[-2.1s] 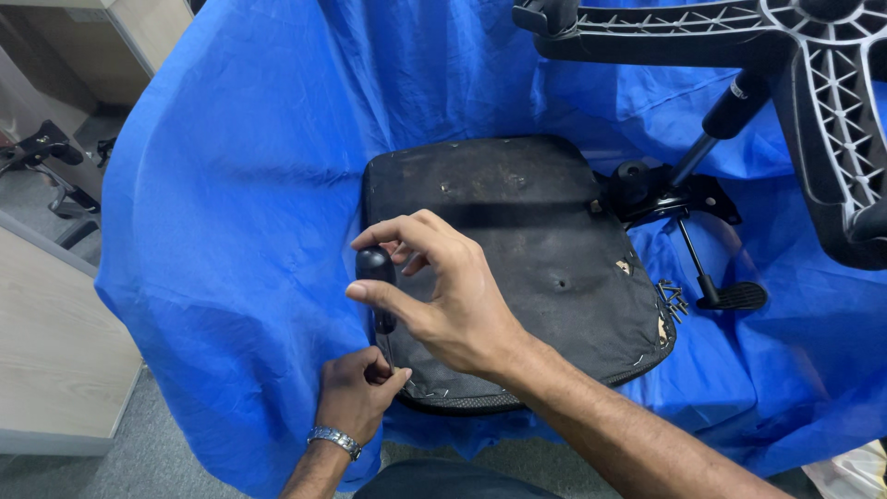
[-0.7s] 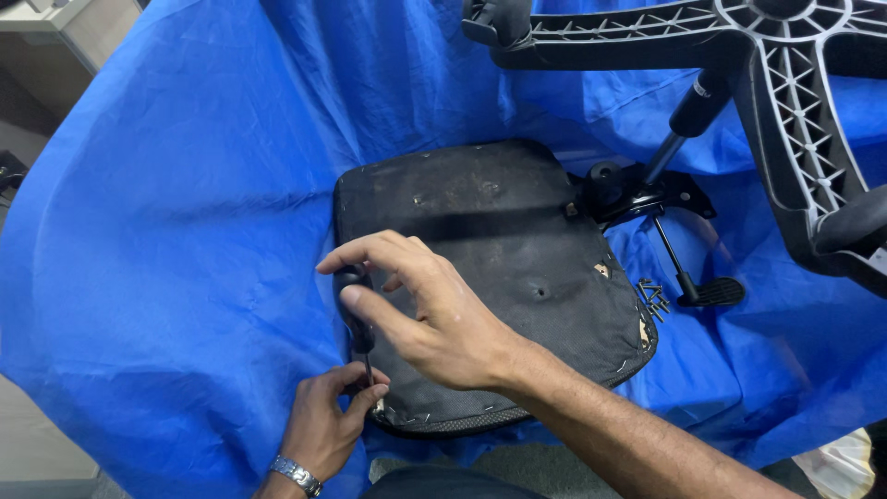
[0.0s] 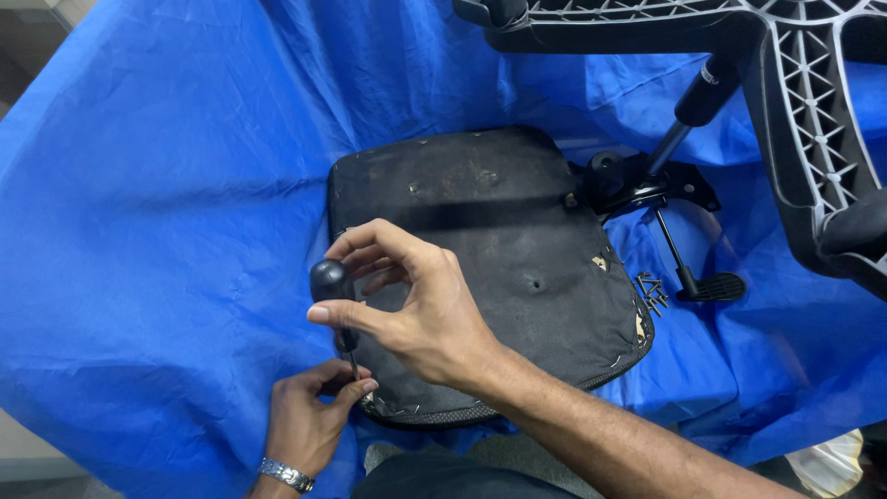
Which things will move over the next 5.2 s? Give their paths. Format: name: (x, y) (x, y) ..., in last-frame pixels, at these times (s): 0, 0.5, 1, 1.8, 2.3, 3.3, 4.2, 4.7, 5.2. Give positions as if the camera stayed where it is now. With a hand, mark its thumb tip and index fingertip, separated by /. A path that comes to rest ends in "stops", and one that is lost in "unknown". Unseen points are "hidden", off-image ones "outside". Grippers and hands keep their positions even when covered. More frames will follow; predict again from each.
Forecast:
black-handled screwdriver: (341, 313) (339, 326) (335, 332) (339, 331) (348, 325) (363, 312) (339, 328) (341, 333) (334, 333)
left hand: (372, 380)/(362, 374) (377, 384)/(360, 384) (382, 385)/(357, 386) (363, 352)/(362, 344) (364, 356)/(370, 352) (379, 359)/(364, 354) (383, 370)/(351, 364) (378, 371)/(366, 362) (378, 377)/(355, 368)
right hand: (315, 317)/(323, 260) (310, 334)/(295, 276) (296, 355)/(283, 294) (341, 331)/(295, 297) (315, 338)/(303, 294) (335, 324)/(342, 267) (318, 354)/(283, 287) (325, 338)/(275, 303) (309, 325)/(279, 271)

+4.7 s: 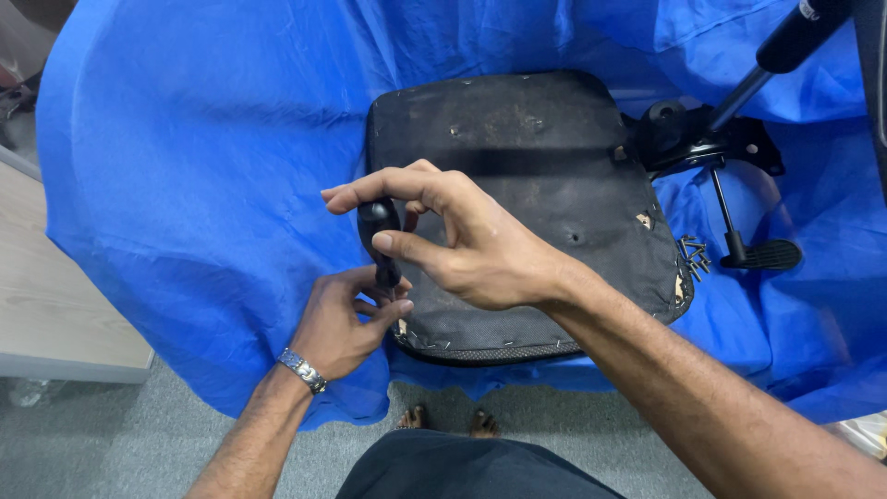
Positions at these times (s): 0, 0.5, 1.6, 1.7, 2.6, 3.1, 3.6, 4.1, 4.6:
black-handled screwdriver: (384, 255) (376, 254) (384, 253) (388, 254) (404, 241) (396, 238) (385, 242) (391, 238) (391, 252)
right hand: (376, 247)/(330, 204) (366, 225)/(334, 173) (353, 257)/(352, 209) (359, 257)/(354, 213) (370, 219)/(371, 170) (383, 218)/(385, 159) (371, 232)/(364, 176) (368, 249)/(380, 196) (359, 279)/(380, 204)

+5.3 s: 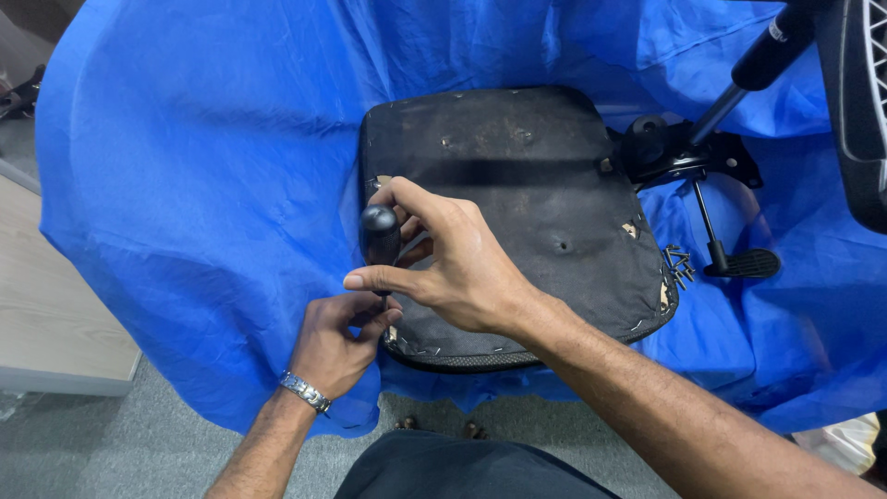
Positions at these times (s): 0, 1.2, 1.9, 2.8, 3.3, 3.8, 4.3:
black-handled screwdriver: (383, 258) (393, 256) (390, 253) (412, 250) (443, 246) (433, 227) (427, 229)
left hand: (395, 311)/(389, 311) (400, 312)/(399, 307) (411, 316)/(390, 312) (410, 311)/(395, 306) (417, 306)/(410, 301) (422, 307)/(419, 289) (377, 341)/(388, 317)
right hand: (352, 286)/(370, 211) (362, 273)/(353, 198) (370, 265)/(369, 200) (376, 231)/(396, 183) (396, 240)/(414, 191) (421, 220)/(428, 184) (414, 227)/(429, 190)

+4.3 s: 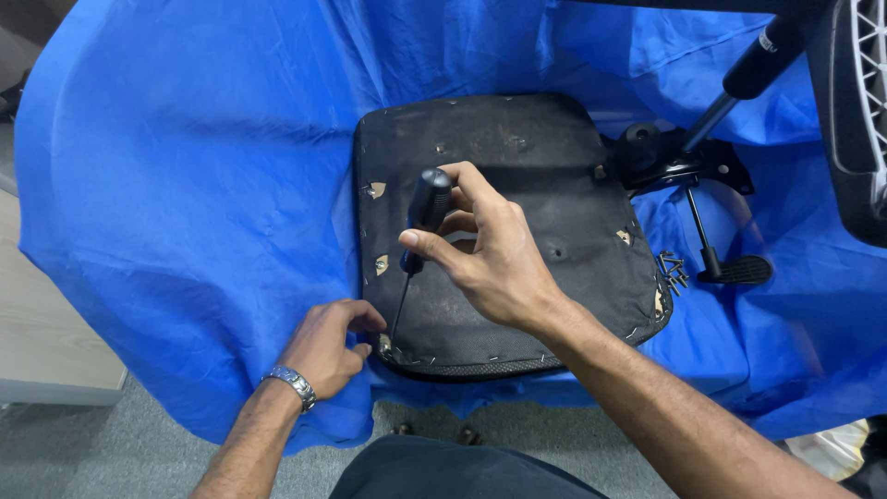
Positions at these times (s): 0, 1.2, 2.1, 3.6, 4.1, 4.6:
black-handled screwdriver: (419, 237) (395, 253) (367, 257) (362, 256) (357, 260) (366, 254)
left hand: (370, 347)/(381, 322) (393, 354)/(388, 325) (392, 334)/(379, 334) (393, 327)/(372, 330) (398, 329)/(371, 332) (383, 320)/(386, 315)
right hand: (406, 234)/(420, 198) (383, 274)/(376, 218) (358, 266)/(348, 208) (340, 228)/(317, 190) (337, 230)/(314, 197) (360, 191)/(325, 199)

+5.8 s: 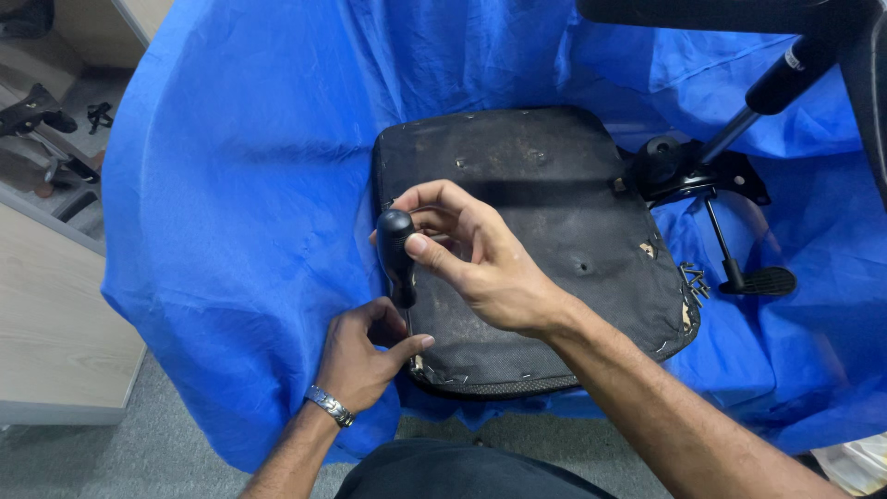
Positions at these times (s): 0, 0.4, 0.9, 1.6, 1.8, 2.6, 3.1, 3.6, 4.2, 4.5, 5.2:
black-handled screwdriver: (399, 269) (410, 263) (401, 282) (421, 272) (413, 277) (408, 271) (402, 277) (397, 273) (389, 277) (398, 271) (398, 272)
left hand: (431, 339)/(404, 337) (380, 243)/(389, 190) (431, 255)/(382, 242) (416, 262)/(427, 217) (430, 272)/(406, 234) (429, 273)/(417, 234) (407, 259)/(411, 209) (427, 255)/(397, 232) (429, 220)/(430, 233) (376, 202)/(419, 232) (381, 200)/(416, 238)
right hand: (404, 246)/(394, 215) (432, 234)/(399, 227) (406, 357)/(413, 349) (418, 350)/(409, 350) (416, 353)/(407, 352) (409, 351)/(429, 354) (421, 352)/(414, 357) (412, 355)/(417, 356) (402, 352)/(415, 343) (406, 348)/(422, 339) (403, 349)/(422, 340)

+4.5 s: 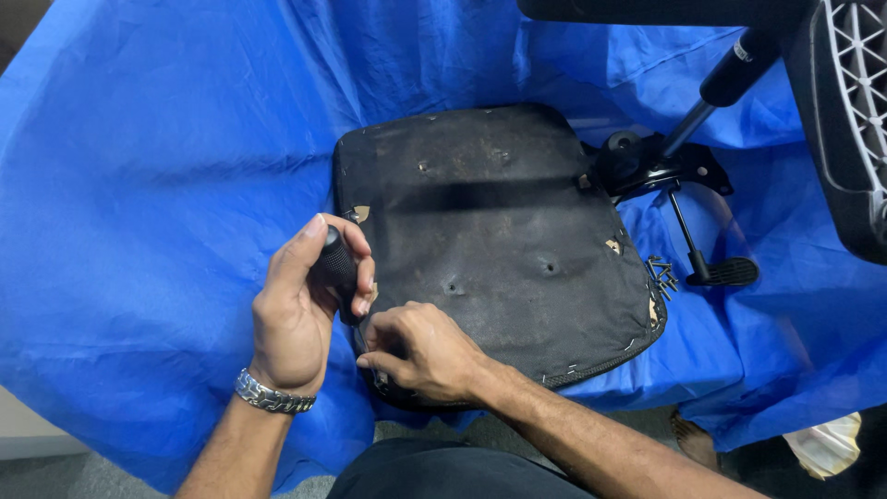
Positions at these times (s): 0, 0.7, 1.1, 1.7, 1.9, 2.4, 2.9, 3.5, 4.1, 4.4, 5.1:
black-handled screwdriver: (345, 288) (346, 289) (346, 290) (348, 286) (349, 287) (358, 296) (364, 274) (368, 277) (372, 283) (361, 286) (364, 280)
left hand: (308, 221)/(359, 249) (314, 218)/(357, 255) (312, 216)/(354, 253) (307, 216)/(360, 254) (311, 216)/(361, 256) (319, 225)/(372, 263) (361, 239)/(374, 226) (332, 224)/(386, 203) (359, 229)/(387, 246) (389, 235)/(340, 252) (329, 215)/(380, 240)

